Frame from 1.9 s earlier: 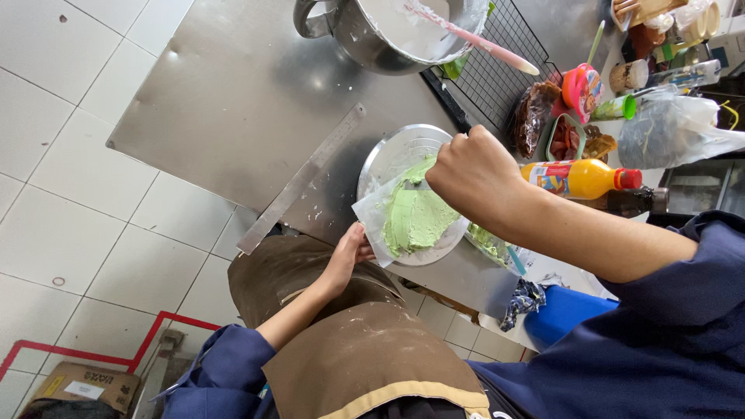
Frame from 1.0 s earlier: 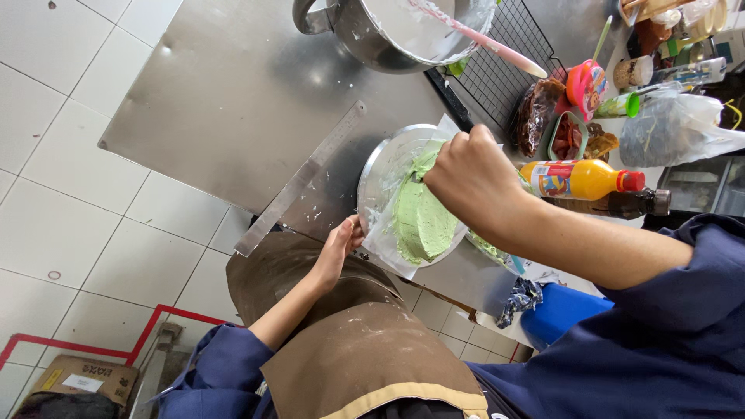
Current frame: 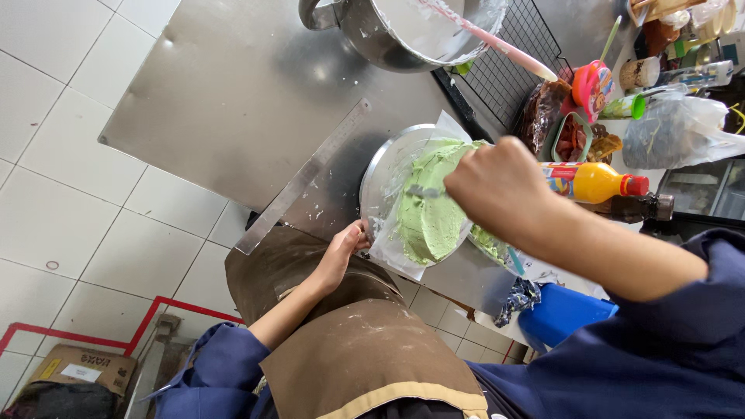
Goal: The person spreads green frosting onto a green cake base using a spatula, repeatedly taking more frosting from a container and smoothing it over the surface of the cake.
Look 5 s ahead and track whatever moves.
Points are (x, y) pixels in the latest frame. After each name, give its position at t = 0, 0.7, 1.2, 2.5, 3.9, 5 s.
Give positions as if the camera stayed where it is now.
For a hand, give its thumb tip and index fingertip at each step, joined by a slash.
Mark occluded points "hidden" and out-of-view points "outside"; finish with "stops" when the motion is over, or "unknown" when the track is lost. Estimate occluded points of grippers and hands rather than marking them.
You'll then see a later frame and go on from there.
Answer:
offset spatula with light blue handle: (433, 193) (432, 192) (433, 174) (422, 204) (415, 231) (450, 192)
green frosted half cake on parchment: (434, 203) (434, 203) (434, 203) (437, 194) (441, 217) (431, 214)
left hand: (355, 228)/(379, 228) (358, 227)/(375, 218) (363, 229)/(378, 224) (368, 237)/(382, 226) (345, 214)/(364, 204) (355, 216)/(364, 209)
right hand: (480, 189)/(487, 195) (467, 201)/(476, 198) (473, 177)/(481, 179) (459, 213)/(467, 215) (451, 254)/(460, 249) (488, 195)/(494, 200)

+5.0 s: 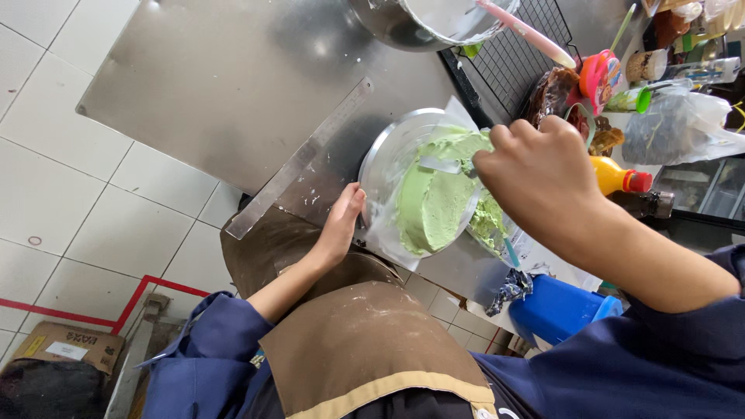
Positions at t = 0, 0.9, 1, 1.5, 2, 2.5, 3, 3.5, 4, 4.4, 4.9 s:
offset spatula with light blue handle: (463, 168) (435, 151) (435, 151) (424, 190) (427, 169) (426, 143) (420, 152) (425, 131) (409, 147) (413, 126) (399, 141)
green frosted half cake on parchment: (441, 191) (437, 181) (437, 181) (438, 171) (432, 176) (431, 175) (429, 171) (430, 172) (423, 167) stops
left hand: (359, 192)/(367, 188) (366, 205)/(370, 210) (366, 206)/(371, 211) (369, 201)/(372, 196) (368, 209)/(375, 200) (374, 214)/(379, 209) (378, 222)/(381, 214) (385, 238)/(385, 217) (355, 190)/(366, 182) (352, 194)/(364, 190) (351, 198)/(365, 196)
right hand: (502, 172)/(509, 177) (478, 161)/(486, 167) (479, 158)/(485, 164) (458, 211)/(468, 209) (471, 180)/(479, 181) (477, 150)/(482, 155) (462, 164)/(469, 165) (477, 133)/(482, 137) (451, 161)/(461, 161) (456, 134)/(463, 137) (446, 151)/(454, 156)

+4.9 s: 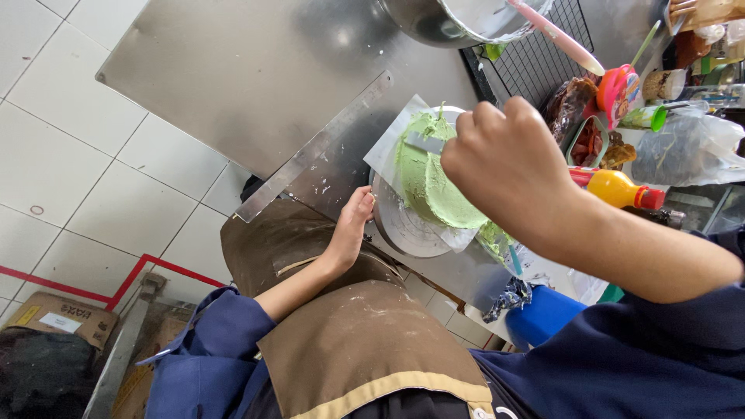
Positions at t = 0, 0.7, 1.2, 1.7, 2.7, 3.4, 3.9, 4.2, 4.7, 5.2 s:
offset spatula with light blue handle: (432, 144) (437, 130) (467, 127) (441, 127) (442, 161) (475, 269) (586, 225) (520, 258) (485, 274) (516, 290)
round metal cake turntable: (426, 183) (426, 182) (426, 181) (425, 181) (432, 182) (439, 181) (441, 182) (429, 185) stops
green frosted half cake on parchment: (446, 172) (446, 172) (446, 172) (446, 172) (457, 171) (485, 191) (494, 208) (484, 214) (499, 223) (480, 232)
left hand: (370, 197)/(383, 196) (369, 197)/(380, 201) (370, 198)/(378, 203) (368, 198)/(377, 201) (359, 167)/(378, 159) (361, 147)/(385, 153) (346, 173)/(388, 189) (330, 168)/(370, 177) (354, 182)/(371, 165) (348, 182)/(355, 157)
right hand: (480, 159)/(488, 165) (494, 138)/(498, 141) (508, 135)/(517, 138) (497, 136)/(503, 143) (478, 185)/(488, 188) (506, 284)/(500, 274) (599, 258)/(611, 240) (521, 273)/(524, 267) (477, 292)/(487, 283) (523, 311)/(520, 294)

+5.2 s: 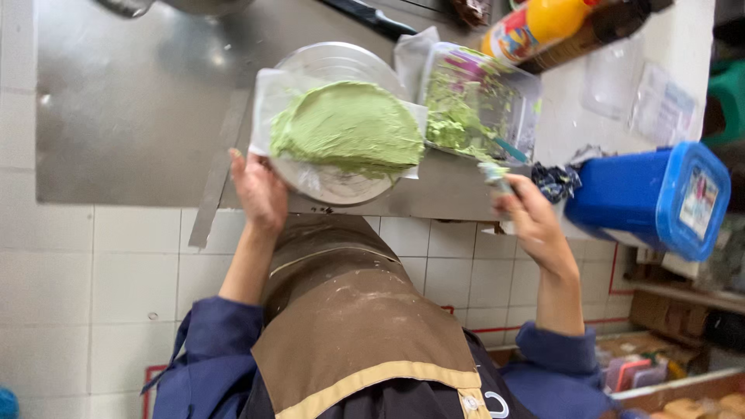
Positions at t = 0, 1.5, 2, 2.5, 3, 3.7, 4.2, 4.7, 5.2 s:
offset spatula with light blue handle: (492, 173) (246, 148) (255, 146) (273, 171) (297, 190) (343, 201) (419, 221) (504, 202) (501, 214)
round metal cake turntable: (336, 123) (351, 120) (352, 121) (348, 126) (352, 128) (351, 130) (351, 149) (351, 167) (365, 183)
green frosted half cake on parchment: (348, 127) (323, 130) (329, 119) (331, 120) (341, 121) (354, 127) (353, 155) (353, 179) (368, 191)
left hand: (233, 154)/(262, 134) (288, 120)/(284, 102) (289, 111)/(290, 103) (285, 108)/(283, 96) (288, 106)/(286, 118) (288, 100)/(283, 116) unknown
right hand: (509, 193)/(503, 177) (298, 142)/(305, 130) (308, 148)/(315, 144) (322, 163)/(329, 157) (346, 185)/(351, 180) (386, 203)/(394, 201) (455, 211)/(459, 204) (523, 211)/(517, 198) (502, 233)/(509, 219)

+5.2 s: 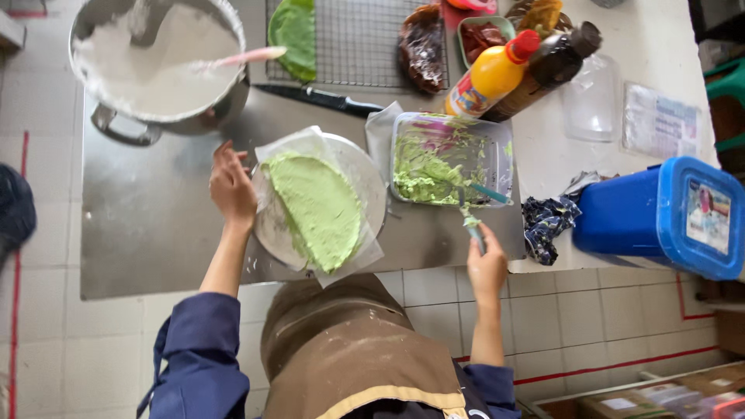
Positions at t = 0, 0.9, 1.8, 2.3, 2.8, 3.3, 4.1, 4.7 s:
offset spatula with light blue handle: (469, 219) (464, 174) (464, 154) stops
round metal cake turntable: (318, 204) (295, 164) (302, 150) (293, 133) (300, 131) (304, 141) (315, 163) (315, 163)
green frosted half cake on parchment: (314, 209) (287, 169) (302, 157) (298, 137) (304, 144) (317, 140) (326, 153) (326, 153)
dark green half-round cake layer: (293, 35) (293, 35) (293, 35) (293, 35) outside outside (322, 26) (328, 136)
left hand: (228, 152)/(233, 142) (200, 111)/(204, 107) (216, 142)/(206, 130) (206, 137)/(187, 122) (212, 120)/(190, 104) (214, 156)/(232, 151) (214, 156)/(205, 143) (269, 154)/(273, 148)
right hand: (474, 239)/(480, 224) (476, 191)/(477, 190) (464, 135)/(492, 129) outside outside outside (357, 40)/(358, 29) (384, 134)/(375, 125)

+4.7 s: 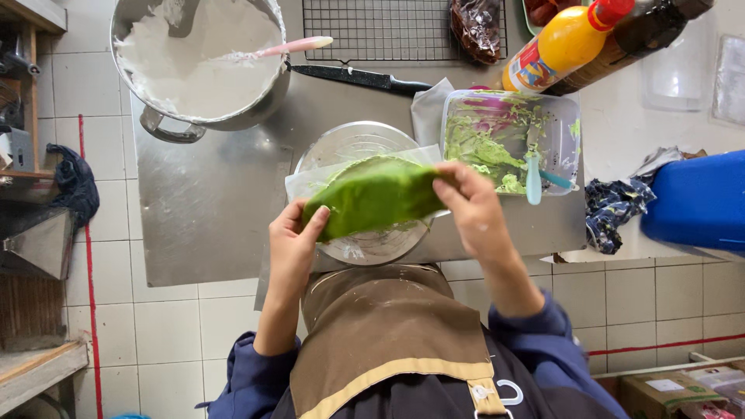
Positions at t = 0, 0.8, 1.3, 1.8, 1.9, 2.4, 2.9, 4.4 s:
dark green half-round cake layer: (375, 198) (376, 173) (378, 192) (380, 196) (380, 196) (381, 195) (379, 198) (382, 206)
blue silicone spatula: (555, 179) (555, 179) (555, 179) (555, 179) (555, 179) (555, 179) (555, 179) (529, 188)
left hand: (321, 208)/(324, 199) (324, 176)/(318, 173) (336, 201)/(315, 188) (336, 203)/(310, 188) (337, 203)/(310, 188) (365, 225)/(361, 190) (378, 221)/(362, 180) (473, 205)/(433, 181)
right hand: (434, 183)/(424, 174) (434, 169)/(436, 149) (427, 186)/(441, 166) (427, 197)/(445, 181) (427, 197)/(445, 183) (385, 211)/(382, 183) (384, 208)/(385, 174) (558, 183)/(557, 171)

